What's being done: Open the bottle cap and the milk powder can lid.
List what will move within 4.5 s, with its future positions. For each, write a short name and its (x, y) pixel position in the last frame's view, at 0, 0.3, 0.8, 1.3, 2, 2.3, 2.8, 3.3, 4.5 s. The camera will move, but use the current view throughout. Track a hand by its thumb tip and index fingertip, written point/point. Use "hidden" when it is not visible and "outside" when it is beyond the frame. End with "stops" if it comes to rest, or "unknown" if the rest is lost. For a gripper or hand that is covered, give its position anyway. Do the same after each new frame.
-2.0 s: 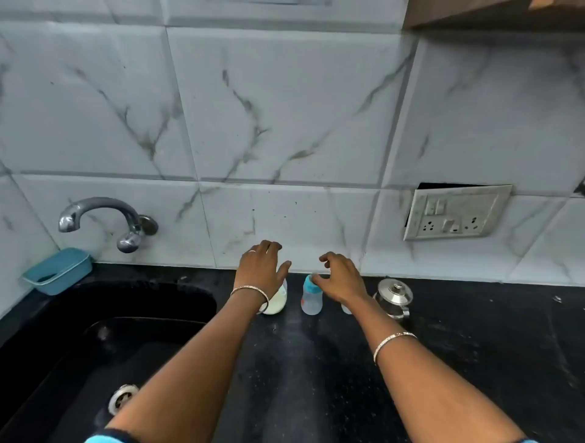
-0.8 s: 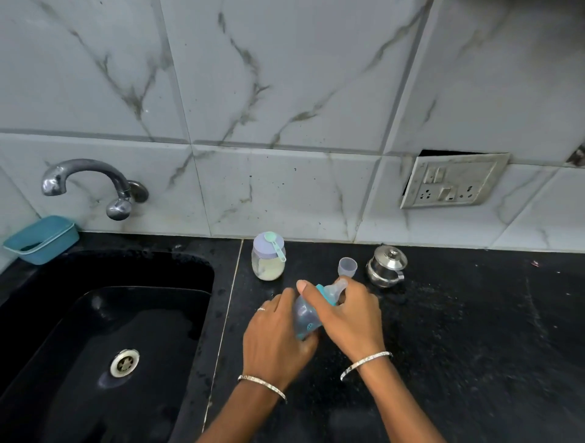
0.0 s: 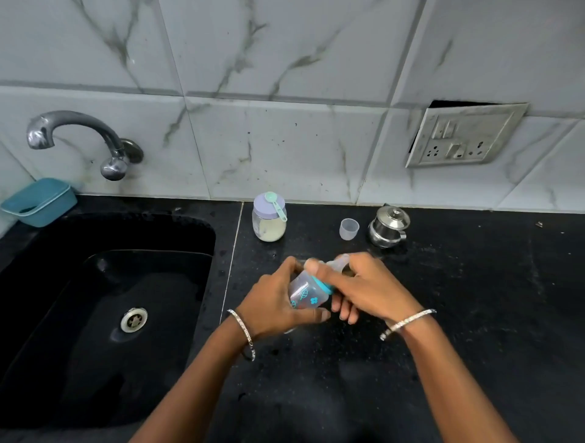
blue bottle cap with nipple: (328, 276) (341, 273) (350, 290) (339, 303) stops
clear milk powder jar: (269, 224) (269, 224) (269, 224) (269, 224) (267, 220) (266, 220) (265, 230) (268, 267) (297, 320)
lavender jar lid: (269, 205) (269, 205) (269, 205) (269, 205) (267, 198) (267, 199) (273, 212) (274, 235) (323, 334)
mint green measuring spoon: (275, 204) (275, 204) (275, 204) (275, 204) (275, 204) (275, 202) (307, 204) (297, 220) (308, 254)
left hand: (328, 315)/(308, 281) (321, 306)/(305, 286) (308, 304)/(300, 275) (303, 313)/(294, 275) (273, 236)/(248, 204) (281, 233)/(255, 203) (282, 249)/(254, 218) (292, 293)/(269, 240) (308, 357)/(303, 293)
right hand: (308, 260)/(317, 283) (331, 297)/(323, 261) (338, 304)/(348, 284) (330, 315)/(338, 290) (280, 208)/(291, 197) (276, 210)/(283, 191) (306, 213)/(295, 213) (261, 226)/(292, 245) (332, 338)/(299, 278)

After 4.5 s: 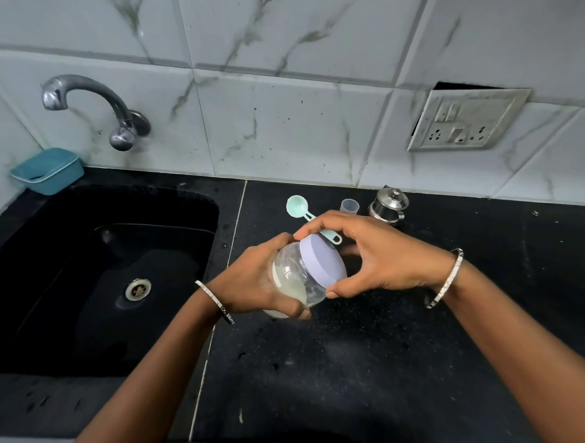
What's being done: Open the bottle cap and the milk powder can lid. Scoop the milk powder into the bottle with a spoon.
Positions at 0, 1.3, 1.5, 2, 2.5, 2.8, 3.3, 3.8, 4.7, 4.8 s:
clear milk powder jar: (297, 277) (276, 267) (278, 266) (291, 277) (293, 275) (278, 270) (271, 265) (258, 262) (248, 260) (248, 260)
lavender jar lid: (323, 261) (375, 293) (365, 274) stops
mint green measuring spoon: (310, 217) (404, 283) (377, 248) (312, 280) (304, 279) (307, 268) (304, 263) (319, 247) (307, 258) (307, 258)
left hand: (306, 311)/(304, 255) (287, 304)/(282, 243) (289, 305)/(283, 240) (291, 310)/(291, 248) (293, 309)/(297, 247) (288, 309)/(277, 246) (287, 303)/(271, 244) (275, 297)/(254, 246) (266, 292)/(243, 242) (266, 293)/(243, 243)
right hand: (329, 293)/(300, 238) (372, 295)/(392, 279) (383, 262)/(378, 251) (309, 284)/(315, 279) (306, 281)/(316, 280) (328, 268)/(328, 267) (325, 267)/(325, 265) (339, 256)/(338, 251) (319, 269)/(318, 257) (320, 270)/(319, 256)

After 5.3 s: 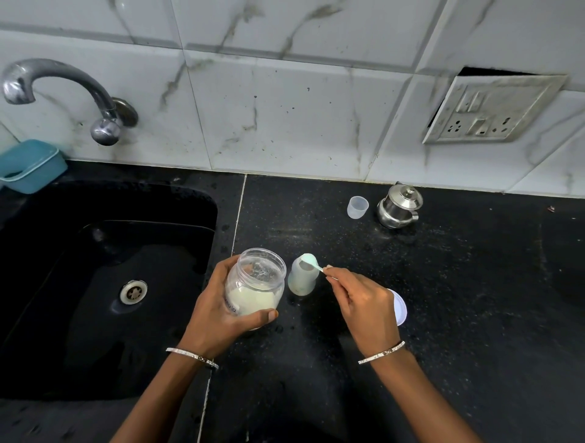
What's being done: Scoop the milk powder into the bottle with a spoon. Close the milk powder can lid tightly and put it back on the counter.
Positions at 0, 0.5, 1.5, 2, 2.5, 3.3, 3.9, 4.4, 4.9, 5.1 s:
clear milk powder jar: (255, 284) (258, 285) (276, 291) (297, 300) (295, 308) (299, 301) (298, 291) (300, 295) (300, 291) (298, 289)
lavender jar lid: (397, 308) (397, 308) (388, 307) (344, 274) (326, 300) (329, 293) (326, 283) (333, 285) (329, 282) (326, 279)
mint green measuring spoon: (316, 267) (370, 249) (396, 275) (364, 235) (342, 245) (333, 239) (341, 230) (326, 223) (342, 241) (330, 223)
left hand: (275, 318)/(249, 258) (278, 319)/(251, 260) (296, 331)/(273, 263) (315, 338)/(297, 266) (314, 349)/(305, 268) (312, 343)/(310, 266) (313, 331)/(309, 255) (312, 335)/(311, 261) (314, 329)/(311, 256) (312, 327)/(308, 253)
right hand: (334, 282)/(332, 269) (380, 267)/(377, 257) (368, 321)/(389, 285) (329, 286)/(339, 241) (323, 321)/(320, 258) (330, 311)/(315, 256) (315, 290)/(317, 242) (342, 318)/(312, 249) (318, 279)/(324, 260) (334, 321)/(309, 240)

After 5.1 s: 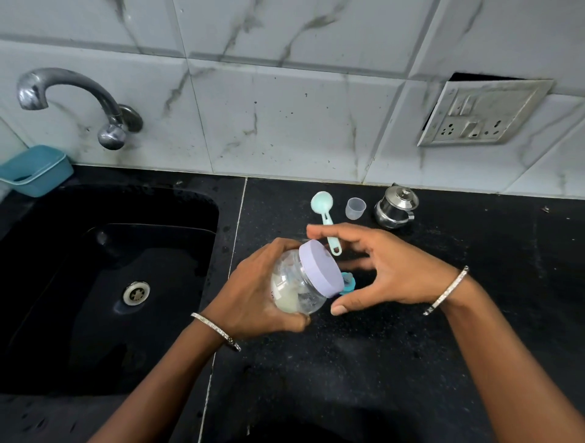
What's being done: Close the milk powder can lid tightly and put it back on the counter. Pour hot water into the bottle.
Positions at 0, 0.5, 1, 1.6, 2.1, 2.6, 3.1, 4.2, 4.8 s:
clear baby bottle: (304, 276) (304, 276) (304, 276) (304, 276) (304, 276) (304, 276) (304, 276) (286, 255) (277, 240)
clear milk powder jar: (296, 282) (290, 274) (282, 248) (277, 206) (278, 198) (275, 201) stops
lavender jar lid: (321, 268) (313, 258) (300, 231) (288, 187) (280, 178) (275, 183) stops
mint green measuring spoon: (326, 219) (319, 218) (310, 195) (300, 168) (304, 166) (296, 172) (281, 181) stops
left hand: (310, 319)/(306, 249) (305, 307)/(299, 240) (299, 276)/(286, 216) (298, 225)/(277, 182) (298, 209)/(269, 180) (294, 215)/(266, 184) (268, 230)/(248, 197) (303, 255)/(289, 242) (297, 239)/(284, 224)
right hand: (331, 312)/(306, 236) (314, 297)/(299, 227) (304, 274)/(291, 205) (291, 226)/(294, 173) (272, 189)/(291, 185) (301, 186)/(304, 183) (285, 184)/(290, 192) (428, 212)/(428, 219) (402, 212)/(406, 222)

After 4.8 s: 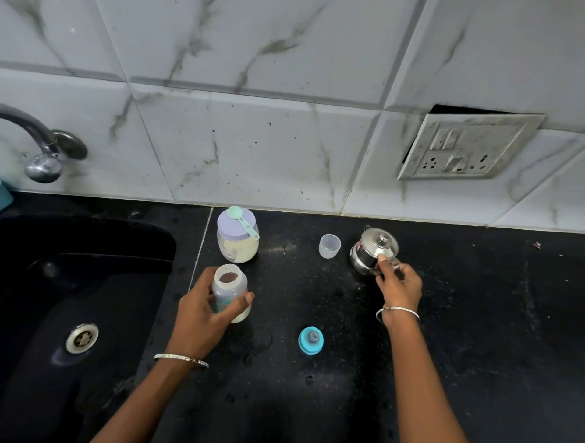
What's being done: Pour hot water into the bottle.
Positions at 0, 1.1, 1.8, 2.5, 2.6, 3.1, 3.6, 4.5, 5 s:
clear baby bottle: (231, 293) (256, 345) (257, 349) (248, 345) (248, 344) (245, 345) (239, 352) (245, 351) (243, 347)
small steel kettle: (374, 251) (338, 330) (322, 339) (312, 331) (313, 329) (302, 334) (296, 338) (287, 342) (284, 329)
left hand: (251, 297)/(236, 278) (278, 391)/(261, 357) (274, 401)/(257, 357) (261, 391)/(246, 353) (261, 388)/(245, 350) (260, 395)/(240, 347) (250, 405)/(229, 356) (249, 400)/(234, 350) (246, 391)/(231, 342)
right hand: (379, 256)/(383, 267) (349, 305)/(370, 327) (320, 316)/(340, 332) (308, 307)/(329, 325) (309, 307)/(331, 323) (294, 313)/(318, 334) (286, 318)/(294, 334) (277, 327)/(297, 345) (271, 318)/(289, 323)

